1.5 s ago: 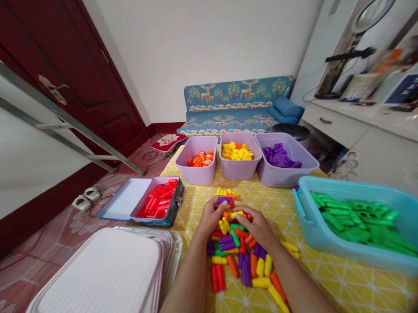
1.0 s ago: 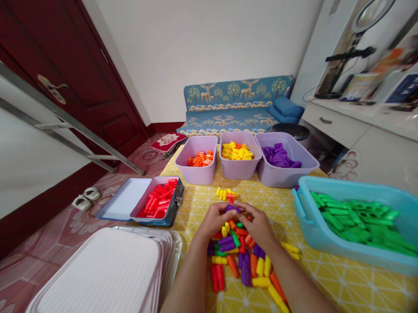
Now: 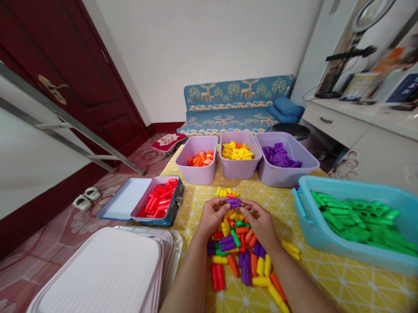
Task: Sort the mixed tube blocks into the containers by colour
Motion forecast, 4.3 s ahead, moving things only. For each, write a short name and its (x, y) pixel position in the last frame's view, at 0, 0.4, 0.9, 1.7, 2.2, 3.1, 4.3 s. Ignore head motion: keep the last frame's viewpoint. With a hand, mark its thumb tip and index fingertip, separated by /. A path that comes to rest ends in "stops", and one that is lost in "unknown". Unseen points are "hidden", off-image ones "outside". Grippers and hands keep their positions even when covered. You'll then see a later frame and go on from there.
purple double tube block: (234, 203) (225, 196) (216, 190) (216, 190) (216, 191) (238, 206) hidden
left hand: (232, 205)/(232, 202) (224, 198)/(223, 195) (214, 193)/(215, 190) (215, 194)/(215, 190) (214, 194)/(214, 190) (233, 206)/(234, 202) (231, 208)/(228, 190)
right hand: (242, 208)/(240, 202) (242, 208)/(240, 202) (242, 208)/(239, 204) (242, 208)/(238, 204) (242, 208)/(238, 204) (242, 209)/(238, 204) (235, 208)/(232, 194)

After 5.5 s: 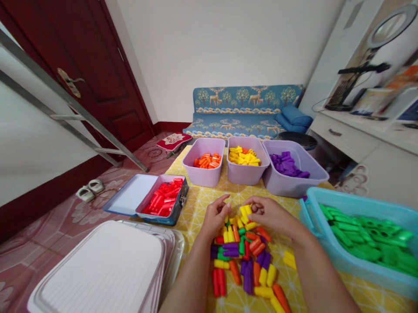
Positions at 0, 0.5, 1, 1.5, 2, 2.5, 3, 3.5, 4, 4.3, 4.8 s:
pile of mixed tube blocks: (243, 250) (243, 250) (242, 250) (241, 238) (240, 233) (241, 239) stops
orange tube block: hidden hidden hidden hidden (225, 184) (225, 184) (218, 175) (210, 164) hidden hidden hidden
red tube block: hidden hidden hidden hidden (239, 196) (239, 196) (239, 196) (239, 196) (239, 196) (227, 192) (204, 183)
left hand: (231, 204)/(230, 195) (229, 206)/(230, 199) (222, 208)/(221, 199) (247, 256)/(242, 210) (235, 212)/(236, 197) (232, 204)/(232, 206) (229, 190)/(230, 188) (216, 167)/(216, 161) (229, 186)/(236, 175) (238, 207)/(247, 208) (232, 206)/(239, 202)
right hand: (248, 210)/(244, 201) (263, 245)/(266, 220) (253, 276)/(265, 234) (246, 210)/(243, 201) (254, 204)/(245, 200) (247, 215)/(242, 207) (248, 212)/(244, 207) stops

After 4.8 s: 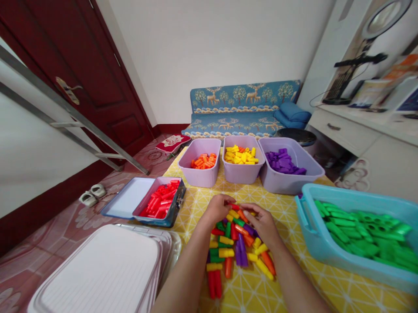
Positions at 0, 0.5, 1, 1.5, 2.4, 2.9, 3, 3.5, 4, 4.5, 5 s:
red tube block: (198, 184) (171, 175) (190, 201) (193, 199) (199, 196) (216, 186) (216, 186) (216, 186) (216, 186) (216, 187) (173, 187)
handful of yellow tube blocks: hidden hidden hidden (229, 212) (229, 212) (231, 208) (232, 206) (235, 208) stops
left hand: (228, 207)/(235, 202) (171, 184)/(173, 178) (232, 223)/(234, 203) (207, 203)/(207, 192) (202, 201)/(201, 191) (233, 216)/(235, 206) (234, 214)/(232, 203) (235, 209)/(239, 203) (220, 196)/(222, 190) (220, 195)/(221, 192) (169, 191)/(170, 187)
right hand: (245, 211)/(241, 207) (244, 211)/(241, 207) (237, 219)/(235, 202) (239, 215)/(236, 208) (240, 215)/(238, 208) (238, 218)/(234, 204) (238, 217)/(235, 204) (238, 213)/(237, 204) (243, 210)/(241, 204) stops

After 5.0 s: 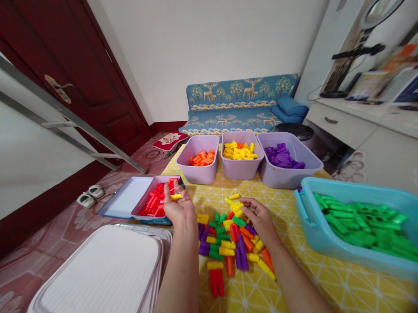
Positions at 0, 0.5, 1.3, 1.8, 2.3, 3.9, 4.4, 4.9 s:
handful of yellow tube blocks: (236, 207) (237, 206) (247, 208) (239, 204) (231, 201) (234, 145) (235, 145) (232, 146)
orange tube block: hidden hidden (243, 210) hidden hidden (235, 144) hidden hidden
left hand: (168, 189)/(169, 184) (221, 190)/(225, 192) (225, 196)/(226, 192) (233, 207)/(237, 194) (237, 197)/(240, 193) (232, 155)/(234, 148) (238, 153)/(239, 146) unknown
right hand: (242, 206)/(240, 201) (243, 205)/(241, 199) (251, 217)/(254, 201) (236, 210)/(238, 193) (239, 209)/(236, 201) unknown

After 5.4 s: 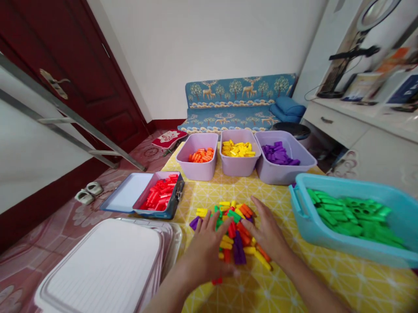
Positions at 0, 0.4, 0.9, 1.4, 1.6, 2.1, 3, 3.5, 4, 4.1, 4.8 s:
purple double tube block: (239, 250) (237, 224) (231, 199) (228, 197) (226, 196) (242, 205) (252, 204) (245, 228) hidden hidden hidden
green double tube block: (234, 217) (239, 203) (239, 198) (238, 211) (236, 235) (236, 235) (236, 235) (236, 235) (236, 235) (233, 238) (241, 208)
left hand: (238, 267)/(232, 214) (246, 238)/(238, 201) (239, 209)/(235, 192) unknown
right hand: (245, 219)/(251, 197) (239, 205)/(235, 200) (241, 204)/(238, 205) (241, 206)/(239, 214) (236, 212)/(234, 206) (239, 207)/(238, 204) (254, 201)/(252, 204) (242, 216)/(237, 217) (243, 252)/(228, 228) (240, 250)/(229, 234) (239, 209)/(236, 204)

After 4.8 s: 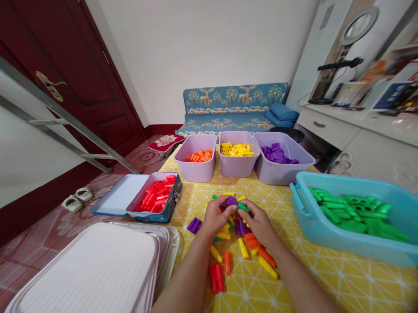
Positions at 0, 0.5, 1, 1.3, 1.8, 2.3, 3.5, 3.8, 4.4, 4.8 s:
green double tube block: (243, 207) (246, 215) (238, 209) (256, 192) hidden hidden hidden hidden hidden hidden
green tube block: hidden hidden (228, 204) (229, 204) (230, 203) (235, 203) (329, 189) hidden hidden hidden
left hand: (236, 206)/(236, 201) (221, 199)/(226, 201) (231, 209)/(234, 198) (231, 212)/(234, 201) (232, 206)/(230, 211) (234, 203)/(230, 217) (224, 201)/(225, 198) (223, 201)/(223, 200) (220, 202)/(228, 202) (213, 197)/(221, 193)
right hand: (240, 209)/(237, 205) (244, 211)/(242, 215) (238, 209)/(233, 205) (256, 194)/(255, 190) (301, 182)/(287, 177) (236, 207)/(232, 199) (336, 190)/(328, 178) (282, 187)/(273, 185) (239, 223)/(226, 208) (221, 239)/(217, 213)

